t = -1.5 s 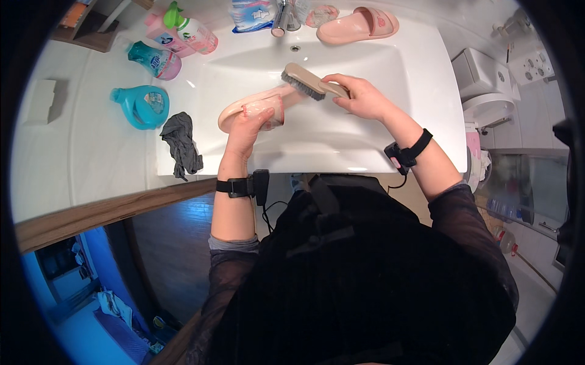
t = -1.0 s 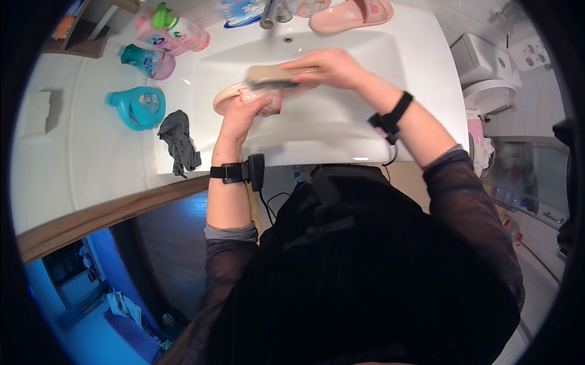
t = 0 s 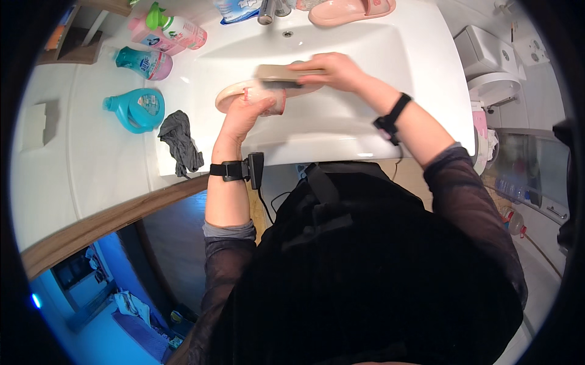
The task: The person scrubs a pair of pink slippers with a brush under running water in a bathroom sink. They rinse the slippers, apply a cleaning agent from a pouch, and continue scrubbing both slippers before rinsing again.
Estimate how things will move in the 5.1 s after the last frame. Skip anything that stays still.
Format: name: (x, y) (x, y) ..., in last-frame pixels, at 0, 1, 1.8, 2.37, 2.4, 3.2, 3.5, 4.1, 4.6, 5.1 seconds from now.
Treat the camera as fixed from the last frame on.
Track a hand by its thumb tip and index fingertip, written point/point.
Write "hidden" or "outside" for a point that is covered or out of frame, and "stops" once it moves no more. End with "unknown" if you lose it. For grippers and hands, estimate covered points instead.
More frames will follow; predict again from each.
pink slipper: (269, 95) (258, 89) (256, 92) (269, 95) (269, 93) (268, 82) (268, 85) (265, 86) (273, 82) (285, 102)
beige scrub brush: (288, 75) (313, 66) (313, 70) (327, 72) (325, 73) (293, 81) (291, 85) (286, 77) (315, 76) (314, 82)
left hand: (271, 100)/(272, 92) (258, 97)/(258, 88) (257, 100)/(256, 90) (256, 108)/(256, 93) (257, 107)/(257, 92) (275, 85)/(276, 81) (277, 91)/(279, 87) (269, 88)/(271, 85) (237, 83)/(254, 80) (251, 76)/(264, 81)
right hand: (305, 82)/(293, 68) (311, 75)/(299, 61) (310, 79)/(298, 64) (325, 64)/(320, 78) (323, 66)/(317, 83) (305, 88)/(292, 78) (305, 94)/(291, 86) (306, 76)/(298, 68) (330, 85)/(309, 78) (326, 95)/(310, 77)

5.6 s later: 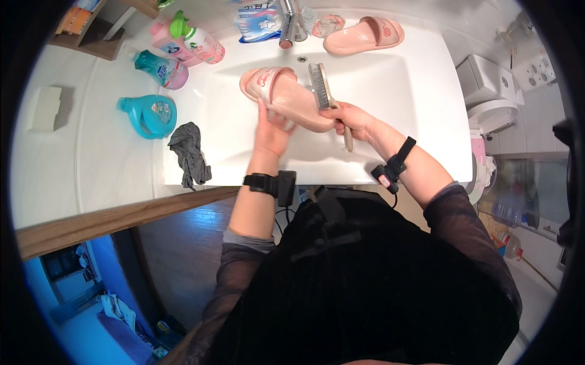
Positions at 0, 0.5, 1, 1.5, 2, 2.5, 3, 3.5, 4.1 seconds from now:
pink slipper: (287, 99) (272, 106) (288, 113) (281, 111) (269, 101) (281, 104) (279, 101) (270, 103) (275, 103)
beige scrub brush: (328, 101) (304, 110) (302, 95) (302, 101) (296, 95) (295, 92) (295, 90) (300, 96) (292, 91)
left hand: (258, 99)/(276, 99) (253, 103)/(280, 93) (274, 108)/(296, 103) (271, 104)/(292, 101) (251, 92)/(275, 85) (273, 90)/(286, 89) (268, 88)/(285, 86) (260, 93)/(277, 91) (263, 95)/(281, 91)
right hand: (321, 112)/(321, 113) (316, 122)/(311, 94) (299, 97)/(295, 88) (301, 100)/(298, 95) (311, 104)/(306, 94) (313, 107)/(293, 88) (313, 109)/(296, 89) (313, 116)/(298, 95) (296, 106)/(284, 84)

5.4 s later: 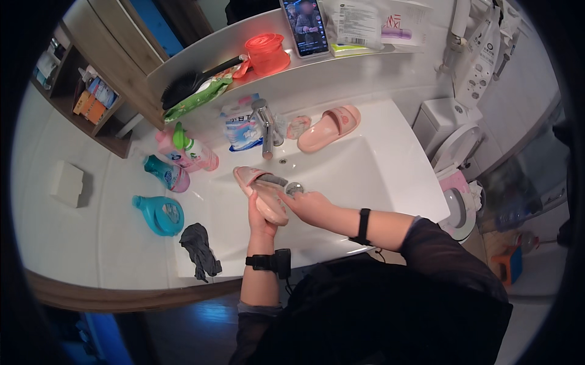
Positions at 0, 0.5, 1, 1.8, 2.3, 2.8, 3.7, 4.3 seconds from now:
right hand: (293, 203)/(278, 188) (298, 203)/(282, 190) (295, 203)/(279, 191) (299, 202)/(284, 190) (299, 205)/(284, 192) (301, 209)/(286, 196) (301, 208)/(285, 196) (315, 204)/(296, 191)

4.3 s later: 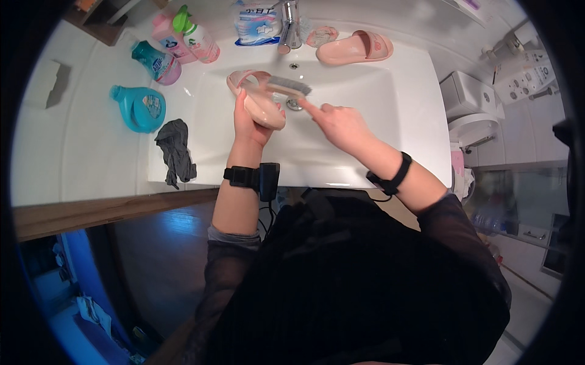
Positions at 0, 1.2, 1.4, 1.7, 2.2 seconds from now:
pink slipper: (257, 100) (268, 100) (276, 105) (267, 95) (269, 103)
beige scrub brush: (300, 97) (293, 91) (293, 86) (293, 80) (297, 98)
left hand: (242, 92)/(261, 87) (260, 87)/(275, 87) (268, 91)/(282, 92) (263, 86)/(272, 88) (262, 90)/(275, 90)
right hand: (322, 120)/(305, 99) (311, 110)/(297, 91) (306, 106)/(295, 89) (308, 97)/(302, 80) (307, 107)/(302, 99)

